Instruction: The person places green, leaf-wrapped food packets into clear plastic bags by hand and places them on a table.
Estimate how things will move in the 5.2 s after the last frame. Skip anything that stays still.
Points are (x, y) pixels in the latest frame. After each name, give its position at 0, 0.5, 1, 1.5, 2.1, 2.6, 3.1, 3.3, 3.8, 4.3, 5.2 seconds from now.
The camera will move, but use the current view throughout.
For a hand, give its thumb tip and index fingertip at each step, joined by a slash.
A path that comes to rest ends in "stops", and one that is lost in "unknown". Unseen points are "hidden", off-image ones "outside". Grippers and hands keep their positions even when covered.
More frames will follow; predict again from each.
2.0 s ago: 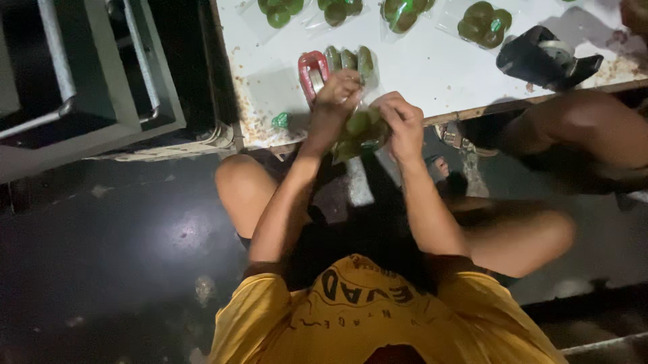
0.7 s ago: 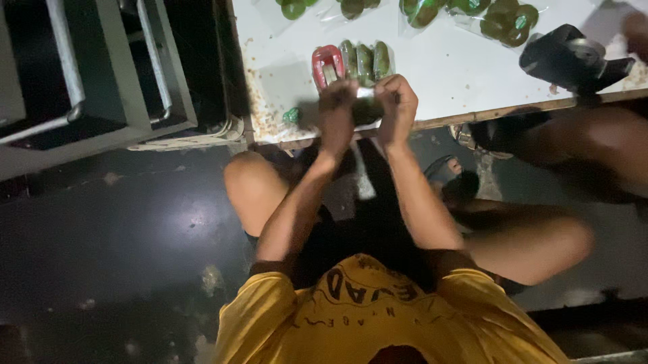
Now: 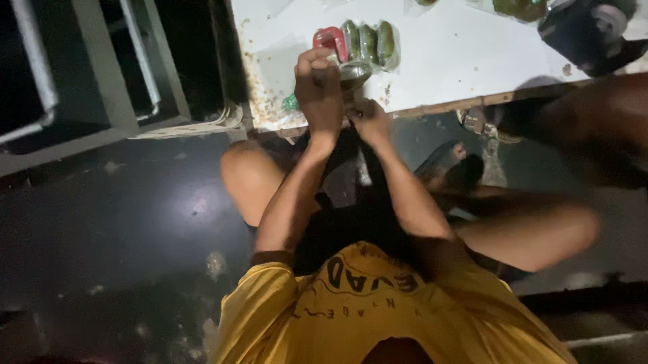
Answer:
clear bag of green packets: (352, 76) (360, 79) (369, 88) (416, 45) (405, 48) stops
clear bag of green packets: outside outside outside outside outside (409, 92) (382, 140) (353, 135) (350, 127) (364, 170) (394, 131)
left hand: (330, 67)/(327, 54) (335, 78)/(330, 60) (349, 70)/(349, 58) (357, 80)/(356, 68) (359, 89)/(358, 84) (376, 106)/(370, 72) (362, 117)/(371, 78) (353, 81)/(362, 67) (340, 65)/(361, 53) (373, 101)/(383, 107) (369, 84)/(386, 93)
right hand: (350, 111)/(358, 99) (382, 89)/(384, 80) (374, 94)/(379, 70) (412, 31)/(433, 17) outside (431, 59)/(432, 43) (433, 73)/(430, 76) (415, 102)/(410, 94) (415, 106)/(404, 92) (415, 106)/(408, 103) (410, 79)/(403, 94)

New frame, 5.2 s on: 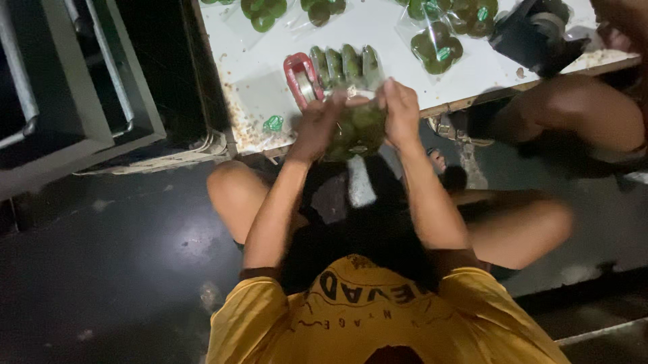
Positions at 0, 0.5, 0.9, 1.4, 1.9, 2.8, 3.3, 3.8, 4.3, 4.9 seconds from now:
clear bag of green packets: (355, 128) (343, 121) (347, 131) (350, 118) (344, 112) (316, 103) (332, 100) (384, 66) (390, 60) (390, 60)
clear bag of green packets: (435, 48) (435, 48) (435, 48) (435, 48) (435, 48) (435, 48) (435, 48) (435, 48) (455, 53) (342, 81)
left hand: (342, 94)/(360, 102) (332, 89)/(333, 77) (349, 100)/(353, 96) (347, 102)/(339, 81) (338, 91)/(337, 88) (299, 86)/(298, 76) (326, 91)/(324, 82) (360, 101)/(352, 86) (335, 101)/(332, 89) (360, 91)/(335, 70)
right hand: (382, 88)/(377, 102) (362, 103)/(355, 102) (355, 103)/(358, 96) (362, 89)/(360, 87) (351, 92)/(353, 95) (339, 135)/(347, 134) (346, 101)/(362, 73) (393, 70)/(412, 49) (424, 41)/(439, 25) (370, 113)/(369, 81)

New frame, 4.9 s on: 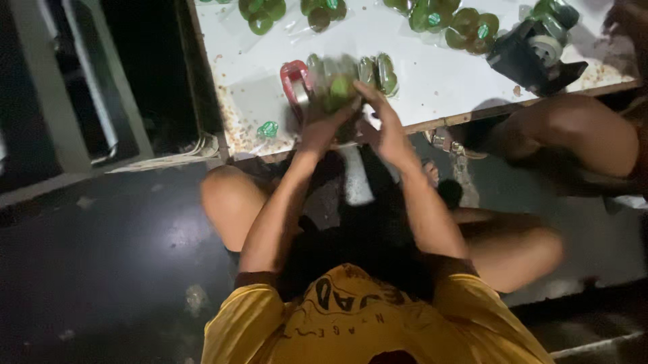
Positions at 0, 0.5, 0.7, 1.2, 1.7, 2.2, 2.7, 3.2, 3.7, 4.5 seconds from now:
clear bag of green packets: (338, 98) (349, 135) (342, 146) (342, 147) (344, 153) (340, 139) (340, 124) (317, 111) (319, 106) (394, 55)
left hand: (354, 104)/(331, 81) (340, 102)/(350, 112) (327, 108)/(356, 97) (326, 92)/(335, 82) (352, 115)/(351, 99) (347, 120)/(342, 104) (331, 108)/(334, 95) (297, 93)/(297, 88) (310, 95)/(311, 78) (379, 85)/(373, 54)
right hand: (364, 126)/(364, 94) (377, 98)/(376, 105) (368, 109)/(360, 112) (368, 114)/(362, 113) (363, 111)/(365, 113) (363, 114)/(362, 110) (360, 99)/(362, 104) (325, 129)/(325, 121) (341, 99)/(341, 97) (398, 63)/(401, 48)

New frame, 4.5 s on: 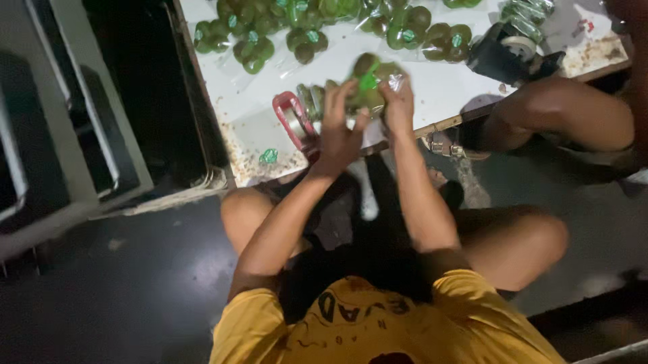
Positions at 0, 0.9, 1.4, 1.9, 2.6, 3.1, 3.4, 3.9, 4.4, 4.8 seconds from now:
clear bag of green packets: (408, 27) (413, 27) (340, 92) (341, 138) (348, 148) (339, 128) (345, 133) (337, 132) (339, 138) (337, 130)
left hand: (361, 111)/(352, 85) (351, 102)/(349, 93) (341, 80)/(338, 62) (358, 101)/(340, 84) (353, 138)/(360, 135) (345, 120)/(344, 104) (337, 96)/(357, 108) (337, 98)/(345, 91) (346, 109)/(349, 103) (338, 107)/(336, 102)
right hand: (382, 88)/(385, 74) (416, 32)/(432, 36) (372, 90)/(374, 69) (363, 96)/(366, 90) (367, 100)/(368, 110) (377, 90)/(372, 98) (382, 83)/(368, 97) (352, 115)/(349, 110) (354, 107)/(357, 104) (348, 104)/(344, 100)

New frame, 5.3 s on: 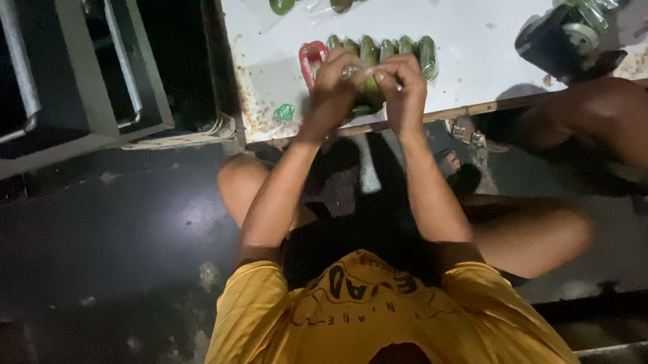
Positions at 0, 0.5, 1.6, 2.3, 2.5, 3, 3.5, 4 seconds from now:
clear bag of green packets: (367, 91) (342, 66) (370, 82) (454, 58) stops
clear bag of green packets: outside outside outside outside outside outside (419, 56) (435, 93)
left hand: (370, 71)/(367, 70) (327, 54)/(329, 35) (360, 69)/(364, 61) (357, 62)/(355, 50) (353, 61)/(350, 49) (343, 49)/(329, 23) (384, 67)/(393, 52) (388, 62)/(410, 69)
right hand: (375, 74)/(376, 71) (362, 66)/(347, 69) (370, 101)/(377, 80) (425, 38)/(458, 19) outside (376, 10)/outside (423, 50)/(417, 54) (405, 64)/(399, 77)

